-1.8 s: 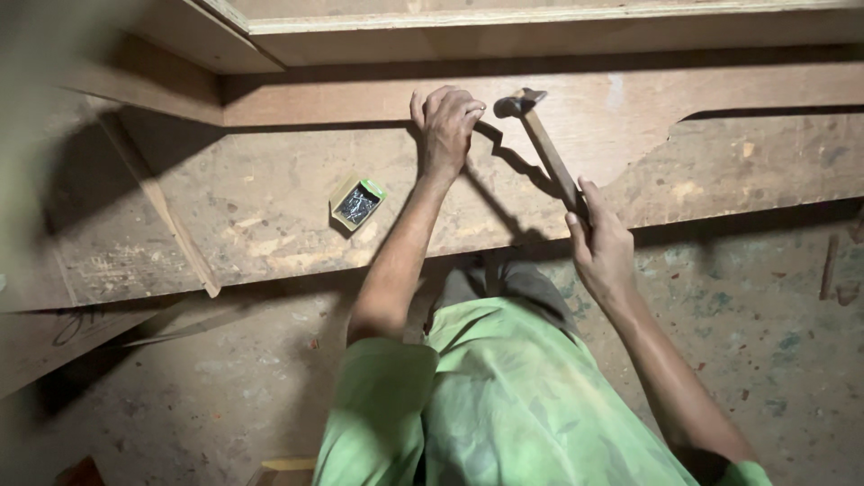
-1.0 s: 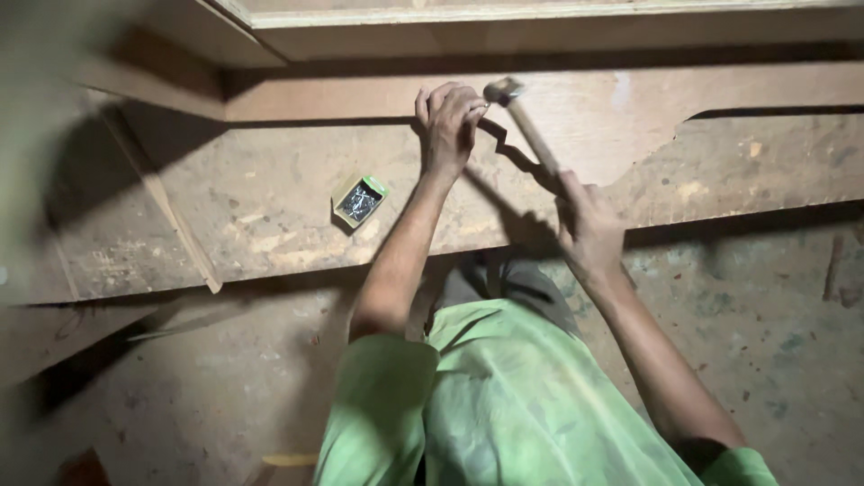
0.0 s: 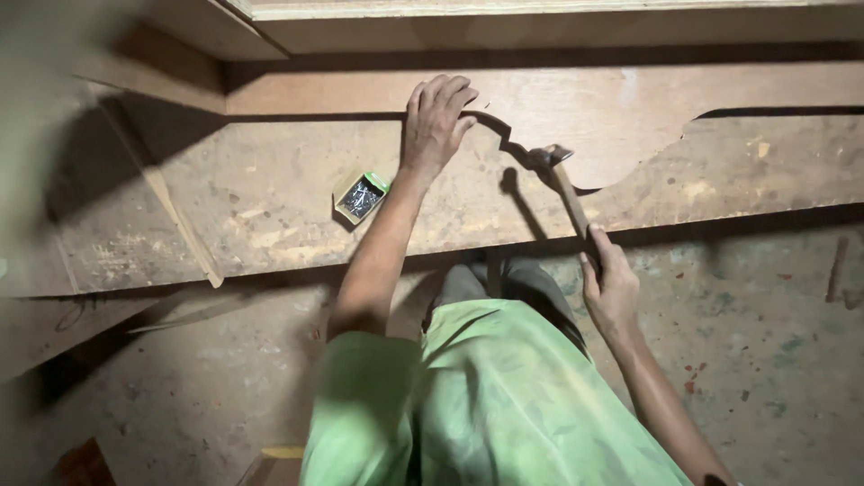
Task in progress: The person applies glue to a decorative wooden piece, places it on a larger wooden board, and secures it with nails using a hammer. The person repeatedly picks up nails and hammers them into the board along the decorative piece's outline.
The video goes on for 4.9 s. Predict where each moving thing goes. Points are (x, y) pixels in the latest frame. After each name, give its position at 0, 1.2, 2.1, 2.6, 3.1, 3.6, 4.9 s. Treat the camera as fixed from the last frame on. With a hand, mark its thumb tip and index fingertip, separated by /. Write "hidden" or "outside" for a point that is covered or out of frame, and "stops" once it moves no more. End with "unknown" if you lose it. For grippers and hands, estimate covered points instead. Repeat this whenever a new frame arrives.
wooden-handled hammer: (574, 207) (536, 144) (532, 150) (540, 135) (557, 153) (585, 147) (596, 161)
left hand: (473, 120)/(472, 91) (460, 123)/(473, 99) (461, 123)/(472, 98) (463, 123)/(470, 99) (464, 125)/(470, 102) (466, 160)/(464, 132) (362, 182)/(360, 179)
right hand: (583, 252)/(595, 223) (567, 209)/(565, 168) (565, 215)/(563, 173) (563, 216)/(564, 174) (572, 222)/(576, 186) (591, 208)/(595, 157) (598, 210)/(612, 167)

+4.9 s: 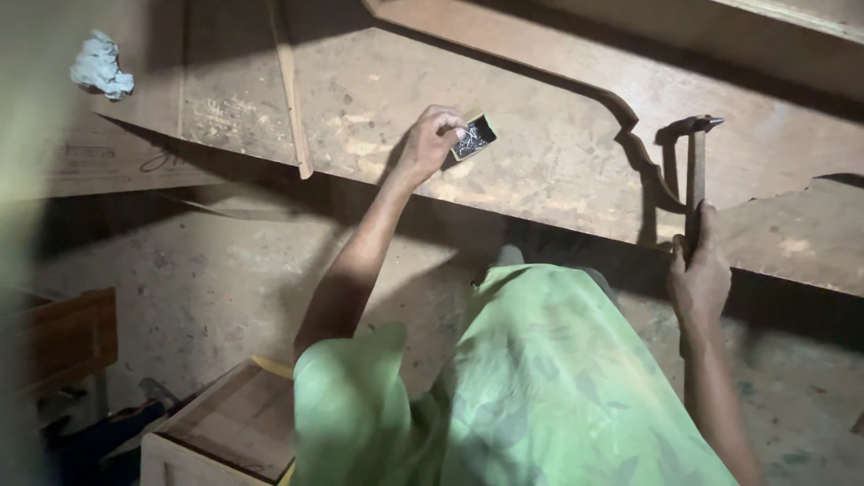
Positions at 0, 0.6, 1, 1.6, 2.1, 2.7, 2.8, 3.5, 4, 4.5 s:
wooden-handled hammer: (695, 193) (690, 228) (698, 265) (734, 275) (741, 272) (791, 203) (770, 193) (775, 252) (823, 265) (832, 268)
small metal nail: hidden hidden (567, 144) (745, 128) (751, 133) (756, 128) (754, 124) hidden hidden hidden
left hand: (462, 132)/(461, 128) (472, 116)/(466, 108) (567, 137)/(575, 130) (743, 124)/(746, 122) (753, 131)/(753, 130) (754, 131)/(756, 126) (753, 130)/(756, 122) (741, 118)/(758, 103) (840, 83)/outside (846, 98)/outside
right hand: (676, 241)/(710, 204) (679, 262)/(714, 233) (693, 298)/(729, 280) (742, 310)/(777, 287) (756, 306)/(791, 283) (820, 254)/(857, 225) (797, 250)/(825, 218) (810, 281)/(832, 257) (781, 192)/(812, 175) (750, 174)/(793, 179)

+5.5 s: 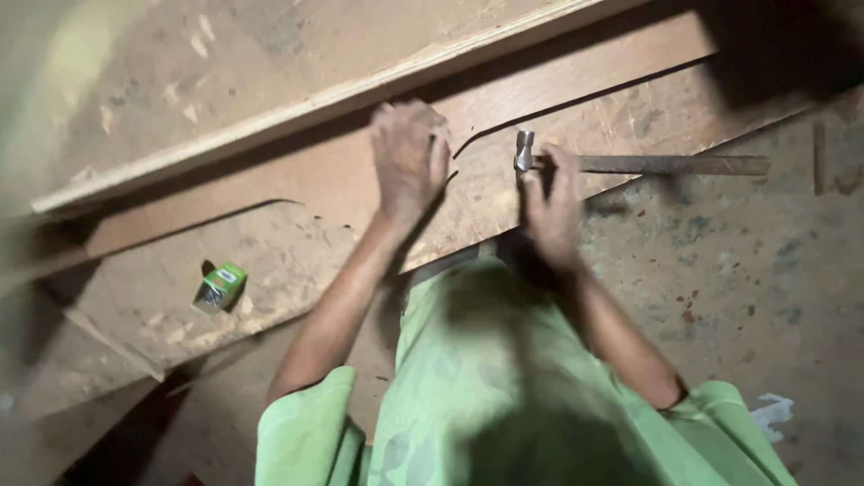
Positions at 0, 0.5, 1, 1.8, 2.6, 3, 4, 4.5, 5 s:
wooden-handled hammer: (624, 165) (599, 187) (592, 152) (598, 154) (598, 153) (598, 148) (539, 145) (535, 133) (542, 139)
left hand: (452, 132)/(440, 106) (465, 138)/(437, 96) (462, 143)/(438, 97) (461, 145)/(437, 98) (462, 143)/(437, 98) (460, 143)/(438, 97) (453, 139)/(427, 96) stops
right hand: (529, 174)/(556, 141) (602, 200)/(616, 177) (595, 169)/(603, 141) (599, 163)/(608, 135) (598, 166)/(608, 141) (600, 161)/(609, 136) (579, 191)/(563, 156) stops

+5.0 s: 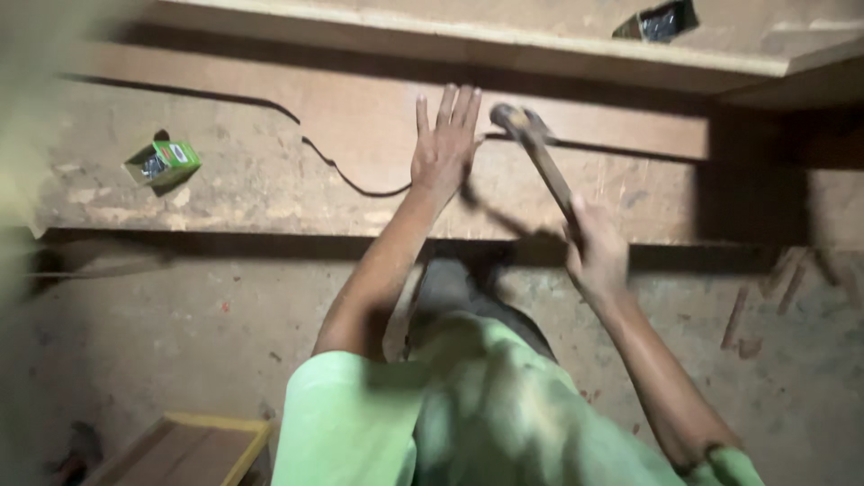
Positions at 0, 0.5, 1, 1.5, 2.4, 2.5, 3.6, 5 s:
wooden-handled hammer: (553, 180) (589, 202) (570, 196) (567, 165) (552, 167) (563, 166) (578, 241) (579, 217)
left hand: (484, 142)/(478, 93) (483, 140)/(475, 91) (485, 140)/(479, 92) (493, 141)/(476, 90) (492, 140)/(478, 85) (493, 138)/(479, 85) (206, 200)/(194, 201) (188, 166)/(178, 166)
right hand: (577, 234)/(581, 199) (583, 241)/(586, 207) (572, 231)/(567, 194) (596, 224)/(596, 185) (578, 218)/(577, 175) (588, 223)/(584, 176) (578, 268)/(593, 236) (580, 242)/(595, 211)

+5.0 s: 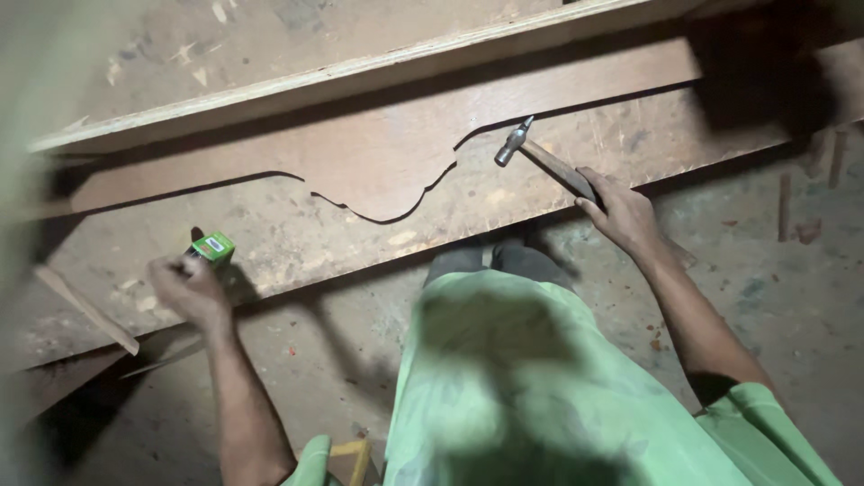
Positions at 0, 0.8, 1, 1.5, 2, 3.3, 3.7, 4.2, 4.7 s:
wooden-handled hammer: (570, 178) (566, 178) (566, 174) (580, 166) (544, 119) (552, 133) (538, 128) (523, 128) (514, 120)
left hand: (192, 256)/(184, 259) (445, 98)/(450, 87) (456, 87)/(458, 83) (457, 82)/(458, 80) (457, 84)/(457, 79) (476, 97)/(446, 66) (466, 122)/(421, 71) stops
right hand: (579, 203)/(585, 167) (576, 207)/(581, 184) (575, 207)/(580, 184) (590, 204)/(597, 174) (567, 165)/(572, 124) (571, 181)/(581, 141) (565, 176)/(568, 136) (552, 169)/(545, 130) (557, 166)/(547, 126)

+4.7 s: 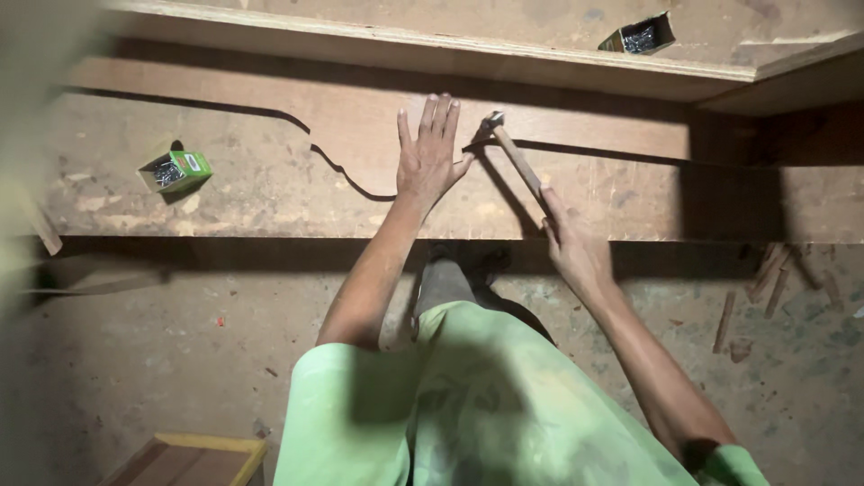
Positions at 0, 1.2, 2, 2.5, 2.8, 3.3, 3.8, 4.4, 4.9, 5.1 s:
wooden-handled hammer: (527, 173) (645, 218) (555, 206) (554, 223) (546, 220) (532, 224) (524, 229) (512, 222) (512, 225) (493, 215)
small metal nail: hidden hidden hidden hidden hidden hidden hidden hidden (304, 144) (318, 133)
left hand: (473, 159)/(453, 101) (474, 158)/(457, 100) (480, 160)/(452, 101) (329, 197)/(317, 174) (172, 200)/(160, 192) (151, 202)/(155, 198) (140, 200)/(144, 195) (249, 200)/(255, 196) (301, 149)/(301, 140) (316, 132)/(314, 127)
right hand: (551, 226)/(555, 188) (569, 226)/(580, 190) (559, 241)/(569, 207) (556, 245)/(568, 216) (542, 244)/(560, 217) (524, 248)/(549, 220) (517, 250)/(543, 223) (503, 241)/(530, 211) (500, 255)/(520, 229) (476, 255)/(504, 229)

